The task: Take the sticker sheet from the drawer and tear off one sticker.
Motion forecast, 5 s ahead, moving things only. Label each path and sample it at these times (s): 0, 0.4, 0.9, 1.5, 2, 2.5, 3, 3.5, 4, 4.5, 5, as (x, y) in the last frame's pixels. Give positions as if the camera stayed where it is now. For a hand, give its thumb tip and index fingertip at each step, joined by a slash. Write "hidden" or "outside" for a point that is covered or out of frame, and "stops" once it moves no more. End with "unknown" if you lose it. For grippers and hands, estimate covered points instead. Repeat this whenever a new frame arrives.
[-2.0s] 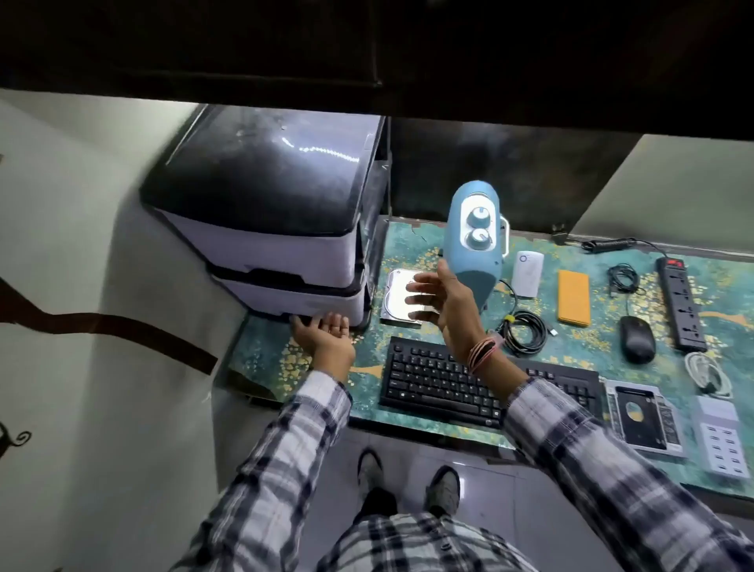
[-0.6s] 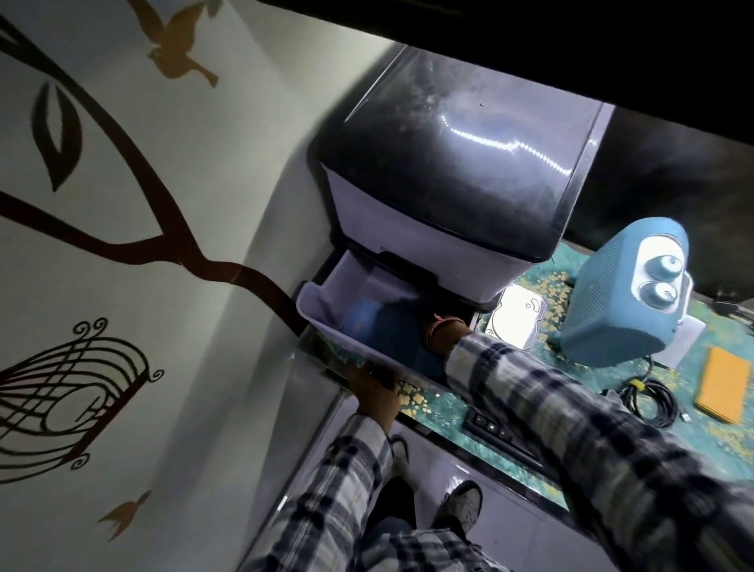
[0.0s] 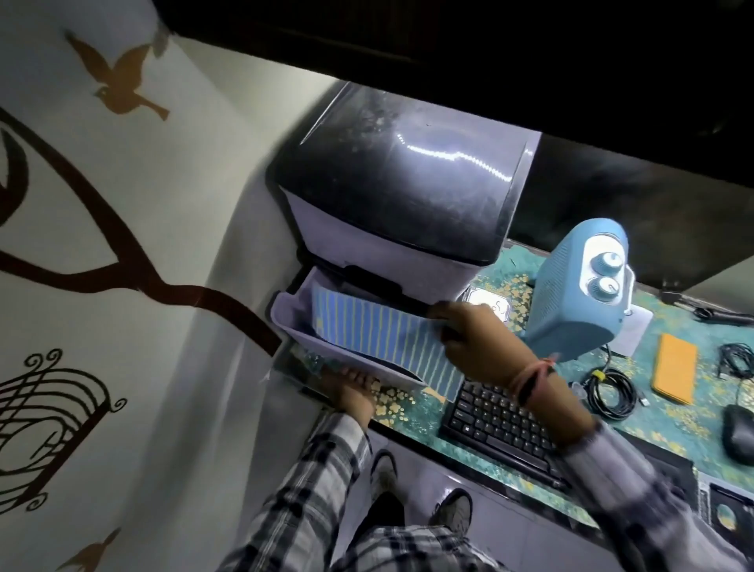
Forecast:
lavender plastic drawer: (344, 340) (365, 307) (391, 307) (402, 314) stops
blue striped sticker sheet: (386, 340) (503, 383) (547, 418) (542, 418) (542, 405) (540, 421) (537, 420) (531, 426) (533, 431) stops
left hand: (337, 359)/(353, 356) (351, 331)/(369, 330) (384, 330)/(404, 333) (501, 376)/(501, 370) (522, 374)/(513, 374) (527, 393)/(533, 382) (514, 387)/(518, 380) (511, 392)/(523, 380) (514, 394)/(522, 390) (517, 396)/(523, 394) (517, 393)/(528, 388)
right hand: (449, 331)/(425, 325) (561, 400)/(558, 405) (599, 447)/(590, 446) (590, 452)/(584, 455) (583, 409)/(580, 397) (526, 381)/(523, 379) (524, 381)/(525, 392) (532, 389)/(520, 394) (534, 388)/(522, 397) (537, 389)/(526, 395) (529, 390)/(528, 389)

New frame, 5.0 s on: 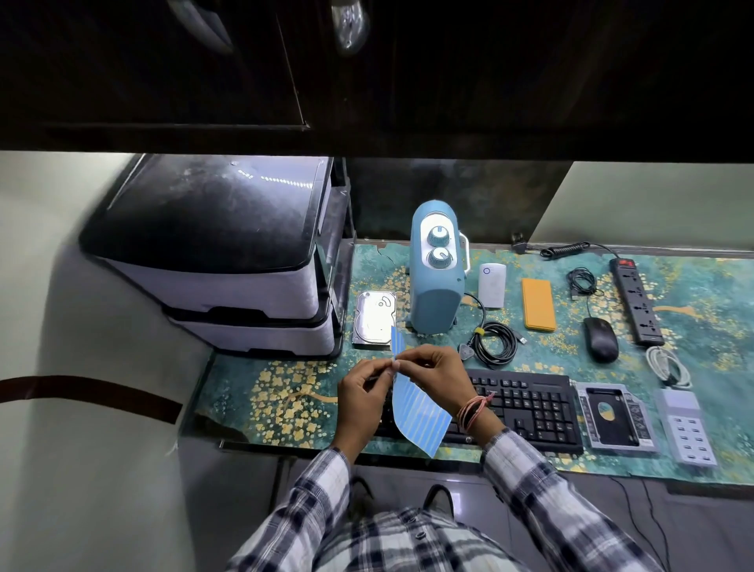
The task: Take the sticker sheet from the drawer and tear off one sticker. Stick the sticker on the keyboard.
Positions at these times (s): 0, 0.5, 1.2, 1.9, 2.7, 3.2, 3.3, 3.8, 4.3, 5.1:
blue striped sticker sheet: (413, 397) (412, 385) (412, 381) (420, 387) (413, 386) stops
small blue sticker: hidden hidden (437, 365) (440, 382) (455, 383) (455, 396) (456, 396) (452, 400) (445, 398) (445, 410)
small blue sticker: hidden hidden hidden hidden hidden hidden hidden (357, 379) (343, 370) (343, 371)
left hand: (391, 370)/(396, 361) (380, 366)/(385, 364) (369, 380)/(376, 374) (421, 377)/(419, 373) (382, 385)/(371, 381) (353, 378)/(346, 372) (353, 376)/(348, 371) (358, 380)/(357, 378) (340, 380)/(339, 374) (350, 376)/(342, 376)
right hand: (394, 363)/(395, 363) (416, 353)/(415, 360) (452, 370)/(446, 373) (448, 388)/(444, 388) (457, 388)/(452, 390) (458, 398)/(450, 400) (460, 399)/(453, 401) (455, 402)/(449, 404) (448, 402)/(442, 404) (446, 412)/(442, 414)

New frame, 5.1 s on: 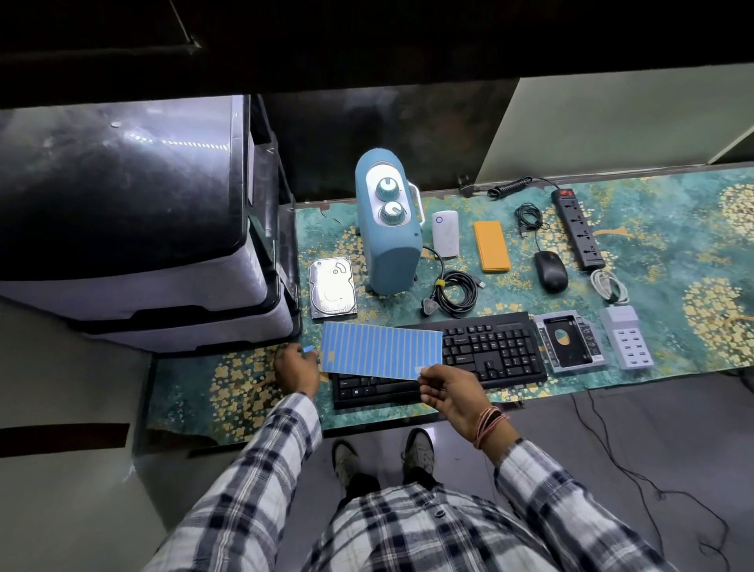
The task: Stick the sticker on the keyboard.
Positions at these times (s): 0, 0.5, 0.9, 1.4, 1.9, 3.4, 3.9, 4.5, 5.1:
blue striped sticker sheet: (382, 351) (382, 351) (382, 350) (382, 350) (382, 350) (384, 350) (385, 354) (387, 350) (395, 339)
black keyboard: (438, 360) (438, 360) (438, 360) (438, 360) (438, 360) (438, 360) (438, 360) (440, 357) (447, 334)
small blue sticker: (421, 370) (421, 372) (418, 370) (417, 368) (416, 368) (443, 381) (450, 377) (452, 378) (460, 324)
left hand: (316, 353)/(307, 355) (312, 352)/(308, 359) (311, 354)/(310, 361) (307, 353)/(312, 354) (304, 359)/(311, 358) (401, 404)/(405, 367) (398, 403)/(411, 363) (407, 409)/(424, 342) (426, 361)/(423, 343)
right hand: (423, 372)/(418, 375) (424, 373)/(422, 377) (420, 372)/(416, 376) (419, 370)/(415, 374) (417, 370)/(412, 373) (444, 385)/(443, 387) (447, 381)/(445, 383) (450, 384)/(447, 385) (460, 329)/(462, 330)

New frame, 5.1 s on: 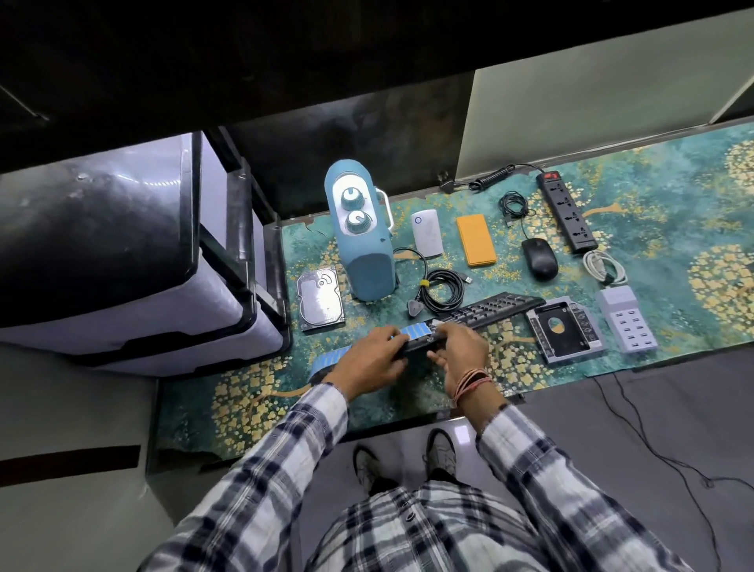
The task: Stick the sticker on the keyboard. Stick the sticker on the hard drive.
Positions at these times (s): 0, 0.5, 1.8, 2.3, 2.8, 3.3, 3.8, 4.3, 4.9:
blue striped sticker sheet: (375, 344) (307, 336) (310, 336) (341, 346) (369, 354) (370, 367) (372, 367) (378, 360) (410, 352)
black keyboard: (429, 334) (411, 329) (413, 325) (417, 325) (428, 351) (426, 359) stops
small blue sticker: (436, 323) (417, 356) (413, 334) hidden hidden hidden hidden hidden hidden
left hand: (406, 363)/(404, 346) (384, 325)/(370, 330) (384, 326)/(381, 327) (392, 328)/(387, 328) (395, 388)/(399, 371) (391, 399)/(401, 384) (338, 369)/(302, 374) (351, 363)/(336, 373) (386, 350)/(378, 363)
right hand: (436, 328)/(439, 330) (417, 361)/(416, 362) (406, 332)/(428, 347) (428, 309)/(423, 319) (437, 368)/(436, 368) (441, 395)/(438, 393) (438, 382)/(436, 383) (420, 369)/(421, 369) (380, 384)/(391, 381)

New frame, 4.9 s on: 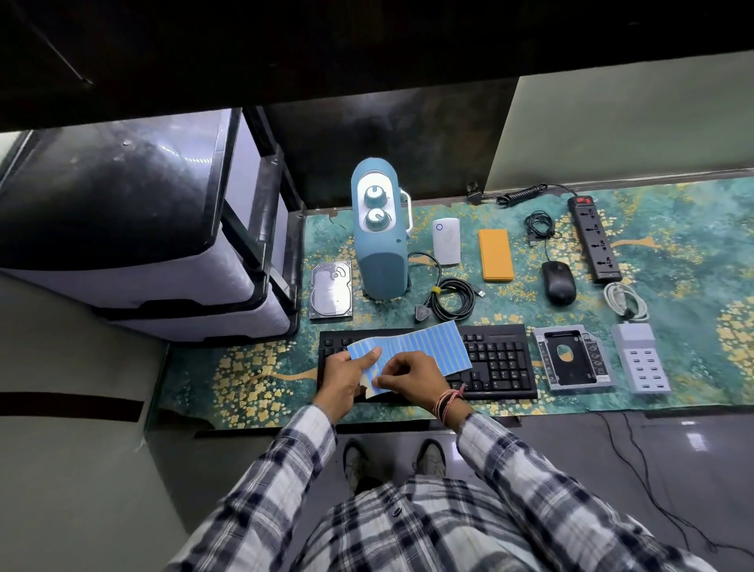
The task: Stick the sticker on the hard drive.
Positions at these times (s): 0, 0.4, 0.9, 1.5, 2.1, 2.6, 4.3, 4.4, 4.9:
blue striped sticker sheet: (409, 355) (416, 352) (423, 350) stops
silver hard drive: (331, 290) (331, 290) (331, 290) (330, 285) (324, 307) (324, 310) (330, 287) stops
small blue sticker: hidden (400, 361) (422, 345) (396, 337) (360, 324) (333, 315) (330, 289) stops
left hand: (385, 349)/(376, 360) (387, 348)/(382, 355) (364, 331)/(348, 338) (362, 309)/(311, 306) (357, 335)/(309, 315) (356, 336)/(303, 317) (317, 316)/(315, 311) (309, 314)/(306, 309) (378, 355)/(372, 327)
right hand: (375, 382)/(385, 381) (404, 363)/(405, 371) (424, 343)/(420, 347) (391, 328)/(389, 334) (333, 304)/(342, 312) (322, 299)/(334, 316) (402, 342)/(402, 343) (405, 342)/(404, 342) (405, 352)/(406, 351)

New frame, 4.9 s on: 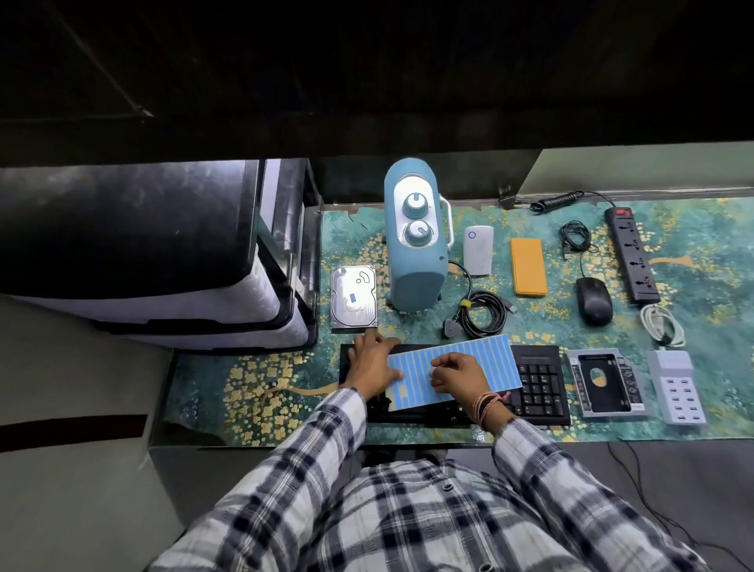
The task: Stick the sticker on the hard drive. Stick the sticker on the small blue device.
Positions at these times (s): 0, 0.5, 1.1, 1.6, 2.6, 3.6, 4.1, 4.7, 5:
small blue heater with knobs: (416, 233) (416, 233) (416, 233) (416, 233) (416, 233) (417, 228) (408, 232) (379, 257) (388, 270)
small blue sticker: hidden hidden hidden hidden (406, 369) (450, 352) (475, 336) (491, 257) (477, 240)
left hand: (405, 373)/(397, 341) (403, 356)/(396, 350) (407, 354)/(393, 365) (404, 365)/(401, 363) (401, 379)/(395, 353) (466, 252)/(400, 231) (456, 256)/(386, 237) (382, 288)/(370, 280) (369, 307)/(379, 292)
right hand: (435, 373)/(435, 371) (429, 383)/(429, 378) (413, 386)/(412, 384) (412, 388)/(410, 376) (407, 369)/(409, 367) (452, 354)/(450, 361) (481, 337)/(476, 344) (498, 258)/(491, 265) (480, 244)/(475, 242)

